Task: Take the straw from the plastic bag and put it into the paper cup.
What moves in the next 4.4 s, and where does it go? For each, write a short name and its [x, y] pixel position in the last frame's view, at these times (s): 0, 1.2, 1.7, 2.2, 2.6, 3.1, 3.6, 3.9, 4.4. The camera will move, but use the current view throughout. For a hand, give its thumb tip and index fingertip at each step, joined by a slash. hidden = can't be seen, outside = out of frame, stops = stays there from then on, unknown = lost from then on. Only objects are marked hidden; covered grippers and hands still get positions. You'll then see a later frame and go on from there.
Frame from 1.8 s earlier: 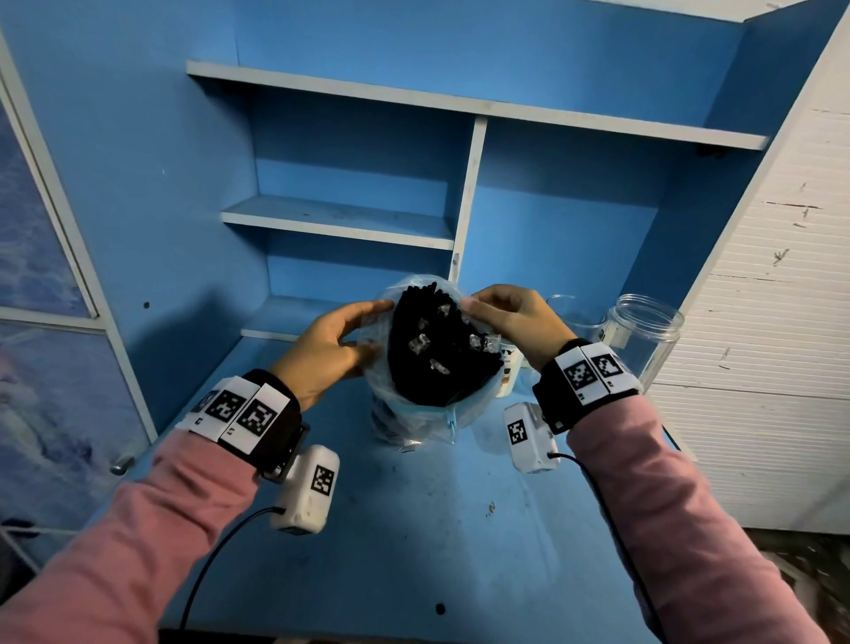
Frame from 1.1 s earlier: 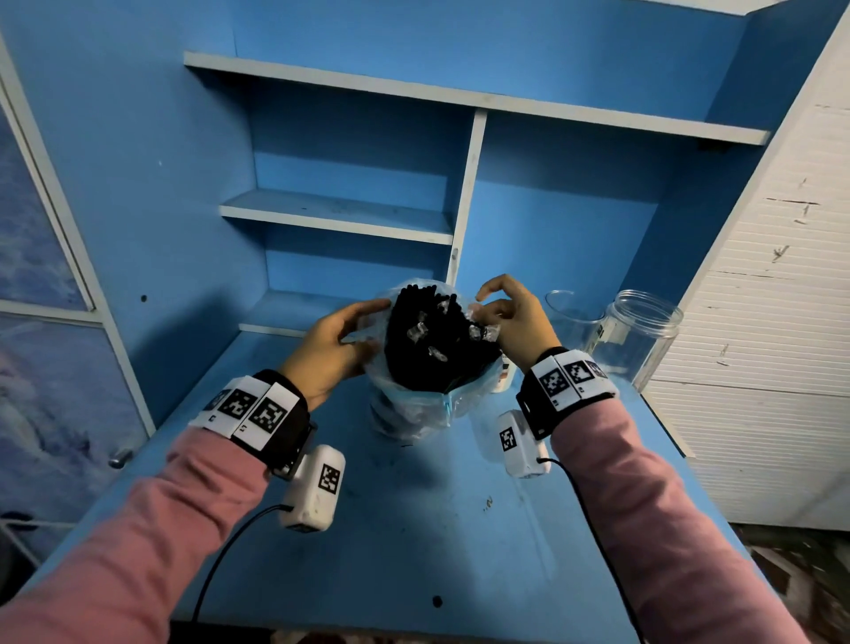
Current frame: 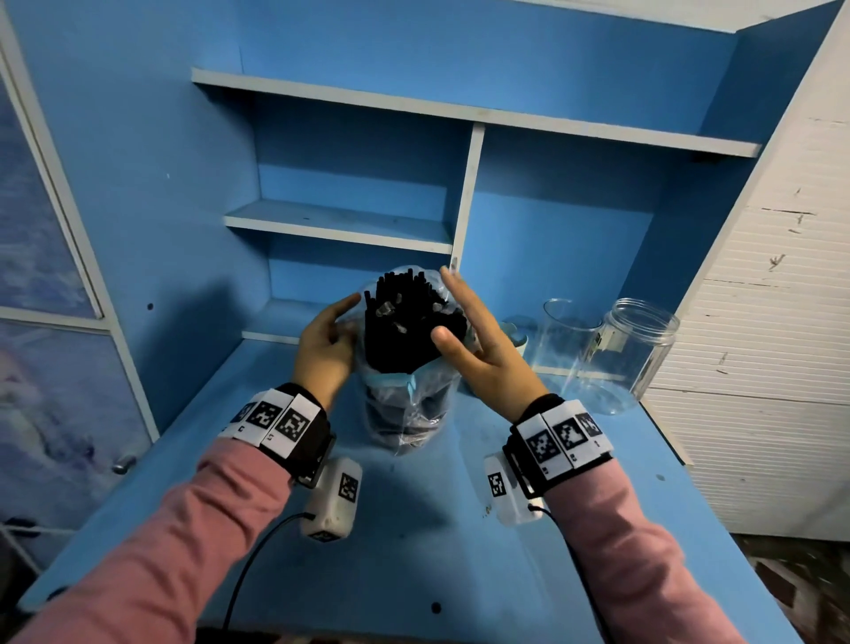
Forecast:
clear plastic bag of black straws: [408, 359] [392, 390] [393, 390] [390, 391] [386, 391] [348, 384] [353, 391] stops
printed paper cup: [513, 345] [495, 361] [501, 369] [539, 403] [542, 421] stops
left hand: [349, 327]/[361, 298] [424, 342]/[427, 319] [416, 350]/[421, 320] [417, 350]/[421, 321] [409, 346]/[416, 322] [373, 336]/[382, 309] [380, 342]/[386, 312] [381, 348]/[386, 315] [382, 350]/[386, 317]
right hand: [435, 330]/[444, 273] [494, 343]/[519, 331] [497, 352]/[525, 338] [533, 382]/[561, 356] [460, 371]/[463, 346] [404, 368]/[402, 346] [427, 365]/[421, 351] [441, 373]/[431, 357] [439, 374]/[436, 362]

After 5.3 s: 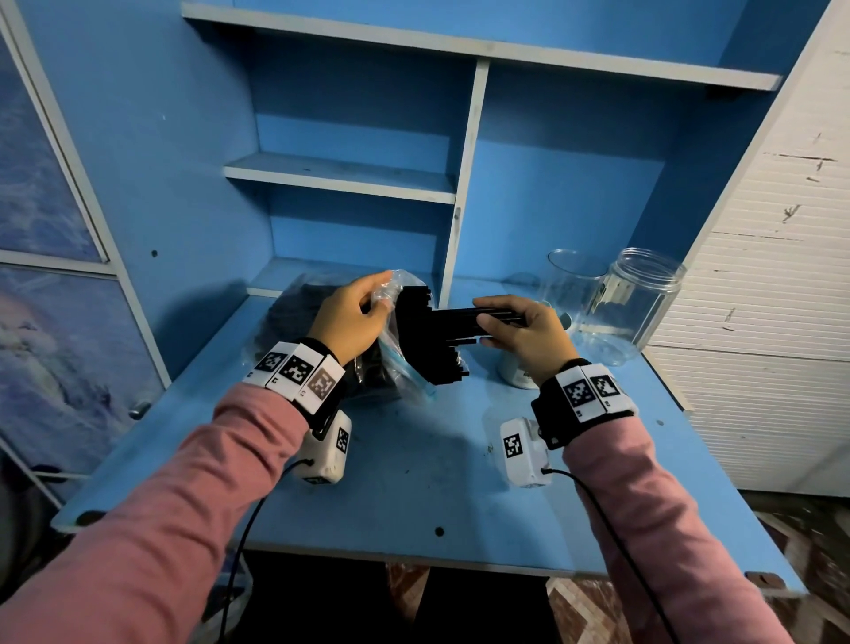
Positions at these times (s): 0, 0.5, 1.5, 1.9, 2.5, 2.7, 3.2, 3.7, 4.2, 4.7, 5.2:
bunch of black straws: [465, 324] [468, 322] [585, 282] [602, 297] [570, 353] [568, 351] [531, 334] [530, 330] [545, 315] [570, 337] [567, 348]
left hand: [385, 298]/[388, 266] [386, 299]/[391, 268] [574, 299]/[558, 307] [625, 311]/[600, 331] [594, 358]/[596, 366] [588, 359]/[596, 370] [559, 325]/[574, 337] [559, 313]/[573, 318] [579, 301]/[596, 296] [605, 327]/[620, 318] [596, 342]/[605, 350]
right hand: [480, 318]/[476, 303] [480, 321]/[476, 306] [619, 265]/[613, 254] [633, 226]/[628, 201] [577, 292]/[573, 280] [578, 295]/[575, 275] [588, 334]/[589, 335] [576, 365]/[560, 359] [627, 295]/[626, 317] [587, 359]/[577, 371] [610, 284]/[608, 250]

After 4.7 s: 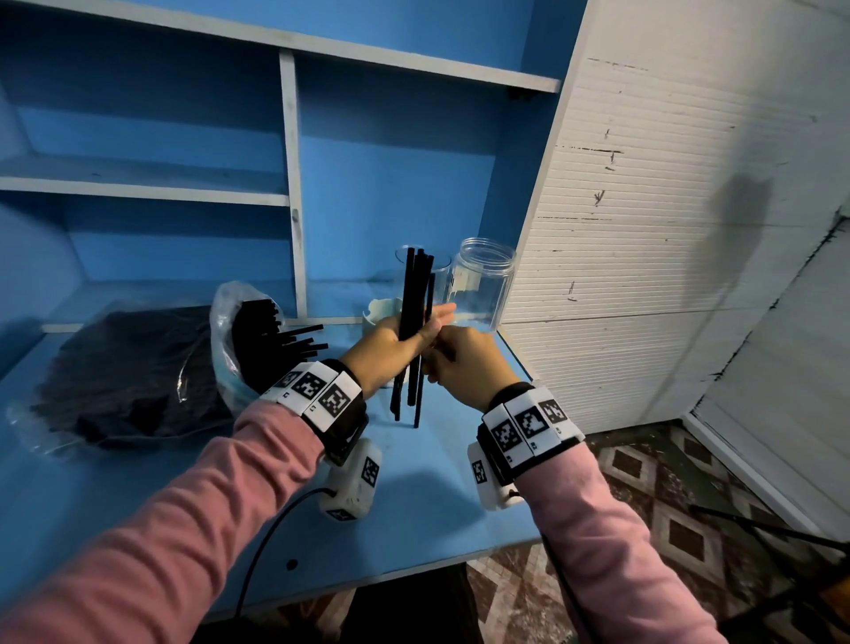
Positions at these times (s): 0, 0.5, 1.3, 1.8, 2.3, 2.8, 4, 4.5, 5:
bunch of black straws: [413, 332] [413, 343] [382, 317] [359, 267] [397, 263] [428, 285] [427, 358] [425, 337] [479, 243]
left hand: [440, 319]/[455, 307] [438, 334]/[448, 339] [408, 304]/[421, 317] [381, 248]/[396, 260] [416, 259]/[429, 263] [443, 285]/[454, 287] [451, 371]/[451, 390] [459, 366]/[459, 348] [435, 336]/[382, 280]
right hand: [433, 351]/[425, 363] [429, 278]/[425, 245] [395, 369]/[401, 364] [422, 369]/[419, 365] [448, 292]/[439, 291] [464, 211]/[436, 240] [411, 290]/[409, 293] [404, 326]/[424, 333] [465, 221]/[474, 240]

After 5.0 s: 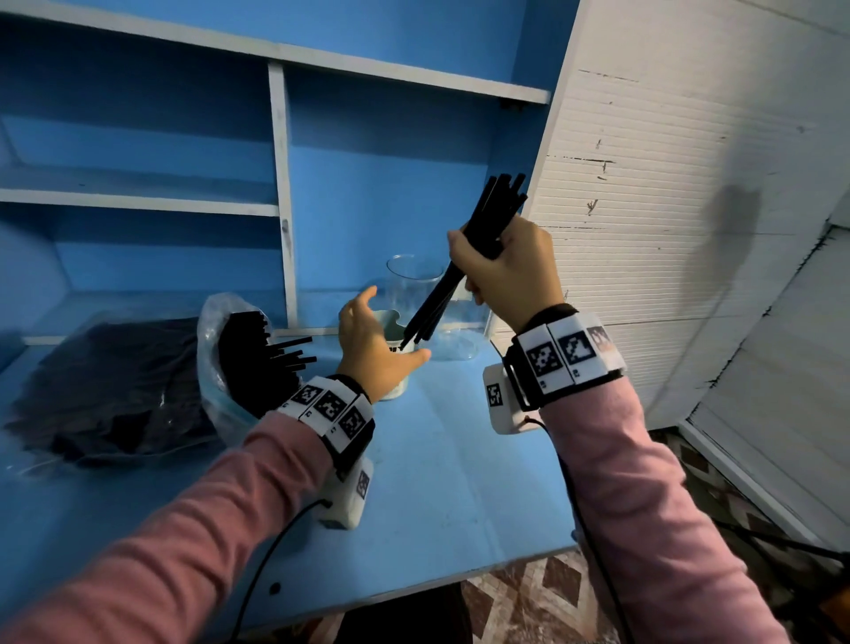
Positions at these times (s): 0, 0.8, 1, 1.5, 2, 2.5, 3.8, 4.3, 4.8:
clear plastic bag of black straws: [135, 385] [135, 385] [135, 385] [135, 385] [135, 385] [144, 382] [159, 389] stops
printed paper cup: [388, 353] [419, 378] [419, 377] [414, 378] [387, 374] stops
bunch of black straws: [465, 258] [430, 318] [419, 317] [384, 314] stops
left hand: [427, 348]/[373, 291] [438, 374]/[413, 329] [440, 373]/[412, 325] [442, 377]/[412, 331] [300, 310]/[302, 292] [220, 339]/[228, 314] [213, 340]/[215, 308] stops
right hand: [454, 233]/[464, 251] [419, 313]/[434, 320] [400, 306]/[421, 308] [419, 312]/[428, 296] [351, 310]/[351, 302] [239, 359]/[243, 343] [284, 363]/[273, 341] [290, 362]/[279, 344] [296, 362]/[285, 345]

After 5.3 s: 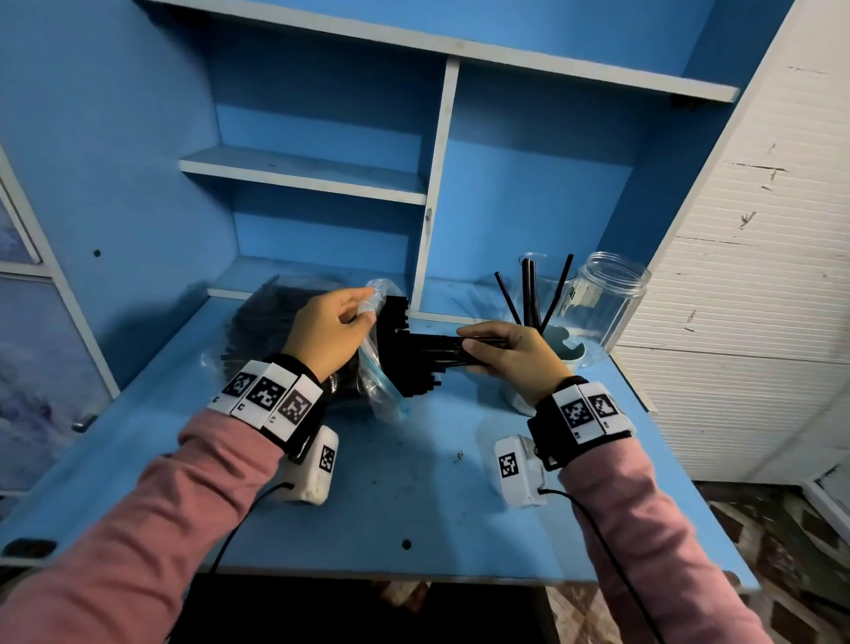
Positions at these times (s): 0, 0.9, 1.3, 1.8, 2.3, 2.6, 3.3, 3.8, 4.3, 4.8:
bunch of black straws: [441, 349] [441, 346] [452, 345] [453, 345] [449, 345] [452, 344] [481, 341] [512, 339] [562, 296] [550, 332]
left hand: [370, 313]/[372, 286] [407, 309]/[414, 282] [452, 342]/[462, 318] [424, 336]/[436, 325] [423, 335]/[437, 321] [420, 336]/[433, 325] [475, 355]/[490, 319] [485, 355]/[487, 341] [560, 304]/[537, 326] [570, 332]/[558, 361]
right hand: [465, 344]/[458, 333] [465, 340]/[463, 324] [467, 343]/[461, 327] [481, 339]/[473, 323] [471, 342]/[467, 325] [493, 338]/[486, 326] [509, 337]/[504, 327] [557, 327]/[551, 315] [584, 262]/[585, 243] [573, 265]/[564, 241]

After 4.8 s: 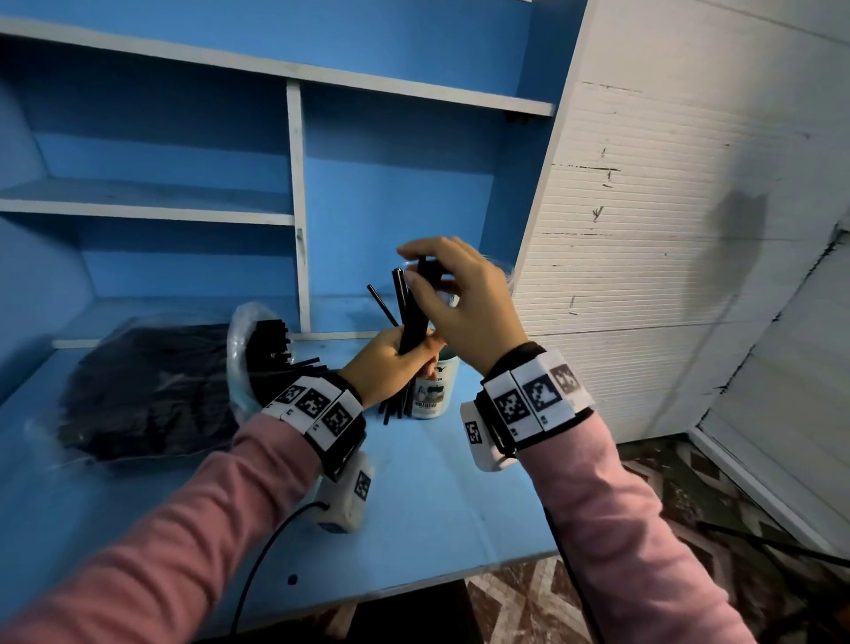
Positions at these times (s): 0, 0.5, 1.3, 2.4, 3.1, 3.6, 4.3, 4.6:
bunch of black straws: [412, 337] [397, 361] [396, 357] [386, 323] [299, 239] [359, 275] [395, 275] [413, 333]
left hand: [437, 334]/[428, 363] [423, 356]/[432, 376] [420, 336]/[435, 354] [406, 298]/[426, 318] [313, 206]/[341, 220] [374, 266]/[396, 257] [419, 262]/[421, 283] [439, 331]/[429, 350]
right hand: [415, 272]/[404, 251] [390, 311]/[386, 288] [423, 314]/[427, 293] [398, 370]/[407, 373] [416, 380]/[415, 378] [403, 299]/[399, 317] [427, 189]/[437, 218] [399, 258]/[403, 217]

